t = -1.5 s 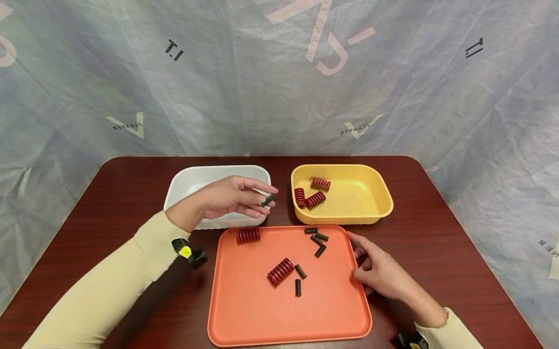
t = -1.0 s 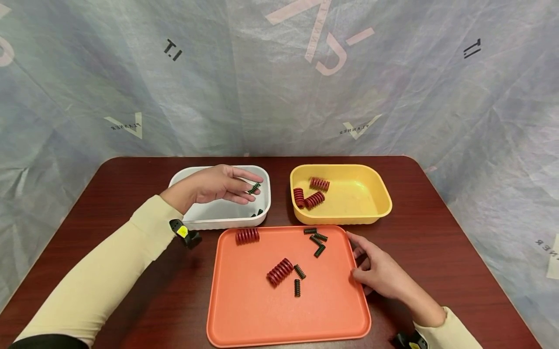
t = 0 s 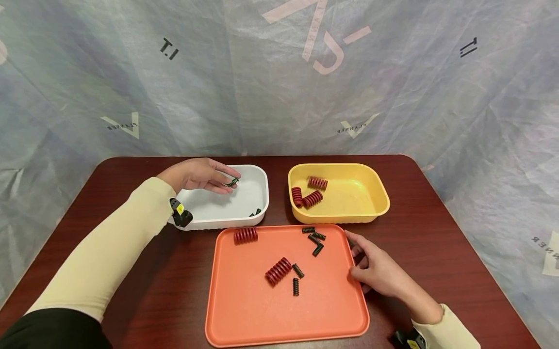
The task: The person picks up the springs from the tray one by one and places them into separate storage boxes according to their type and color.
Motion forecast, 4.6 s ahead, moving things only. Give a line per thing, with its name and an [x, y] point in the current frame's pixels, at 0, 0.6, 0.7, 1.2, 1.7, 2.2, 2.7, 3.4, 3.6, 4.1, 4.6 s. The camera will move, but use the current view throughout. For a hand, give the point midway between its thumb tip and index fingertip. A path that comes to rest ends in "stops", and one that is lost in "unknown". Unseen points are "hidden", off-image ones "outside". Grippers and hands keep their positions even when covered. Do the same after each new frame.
small dark green spring: [233, 182] [228, 186] [229, 186] [230, 194] stops
small dark green spring: [308, 230] [308, 230] [308, 230] [308, 230] [308, 230] [308, 230] [308, 230] [310, 230] [310, 230] [305, 235] [300, 239]
left hand: [235, 180] [228, 184] [228, 185] [228, 185] [239, 179] [276, 196] [298, 224] [304, 235] [305, 234] [309, 234] [303, 242]

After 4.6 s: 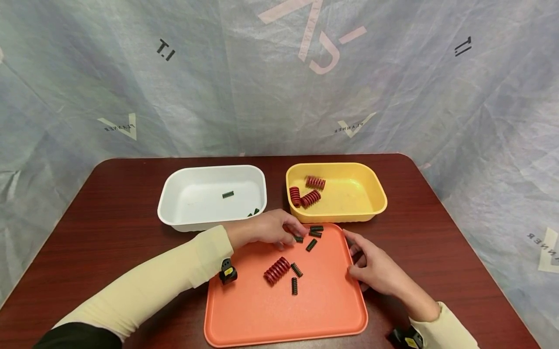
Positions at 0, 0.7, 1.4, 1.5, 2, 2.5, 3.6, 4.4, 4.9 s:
small dark green spring: [299, 238] [297, 245] [296, 237] [295, 234] [272, 213] [246, 192] [230, 183] [227, 191] [252, 209]
left hand: [301, 241] [298, 243] [300, 233] [298, 229] [275, 210] [247, 189] [231, 180] [228, 188] [233, 188]

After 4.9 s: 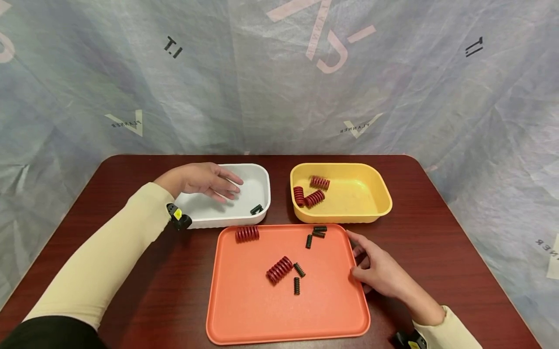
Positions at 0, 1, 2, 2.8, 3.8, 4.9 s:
small dark green spring: [308, 241] [308, 241] [310, 242] [315, 248] [307, 253] [277, 216]
left hand: [237, 186] [301, 221] [315, 240] [313, 250] [311, 244] [284, 205]

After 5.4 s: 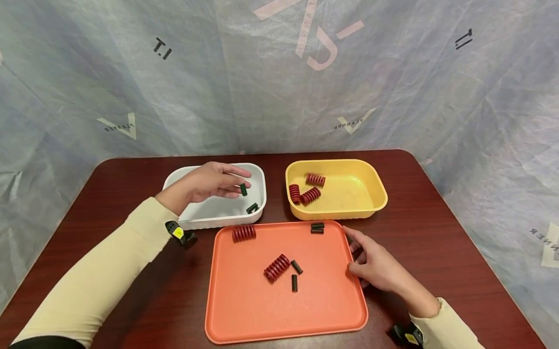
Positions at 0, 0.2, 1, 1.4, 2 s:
small dark green spring: [244, 189] [234, 186] [219, 190] [221, 194] [221, 197]
left hand: [246, 179] [237, 176] [222, 185] stops

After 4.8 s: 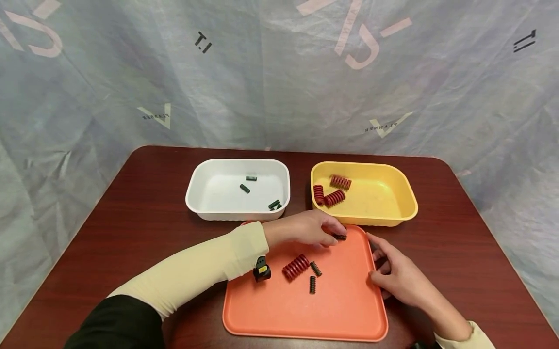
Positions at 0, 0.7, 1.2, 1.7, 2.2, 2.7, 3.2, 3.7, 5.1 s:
small dark green spring: [340, 238] [341, 251] [336, 242] [335, 237] [323, 225] [295, 191] [267, 172] [255, 171] [279, 196]
left hand: [343, 241] [340, 252] [336, 244] [336, 241] [324, 226] [295, 194] [267, 173] [254, 172] [254, 178]

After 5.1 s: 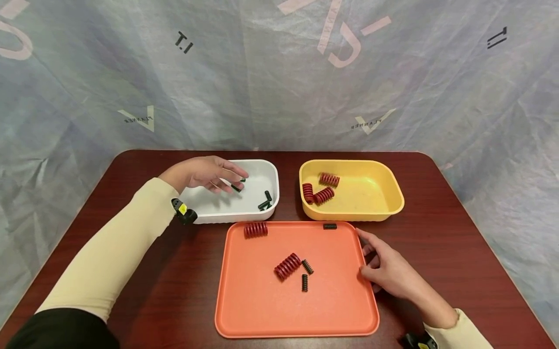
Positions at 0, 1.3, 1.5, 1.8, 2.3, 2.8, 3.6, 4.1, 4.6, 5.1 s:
small dark green spring: [329, 226] [329, 226] [332, 226] [331, 235] [337, 250] [335, 249] [328, 235] [303, 215] [273, 186] [251, 175]
left hand: [243, 179] [327, 231] [330, 233] [331, 235] [340, 250] [336, 253] [335, 233] [309, 211] [277, 183] [255, 172]

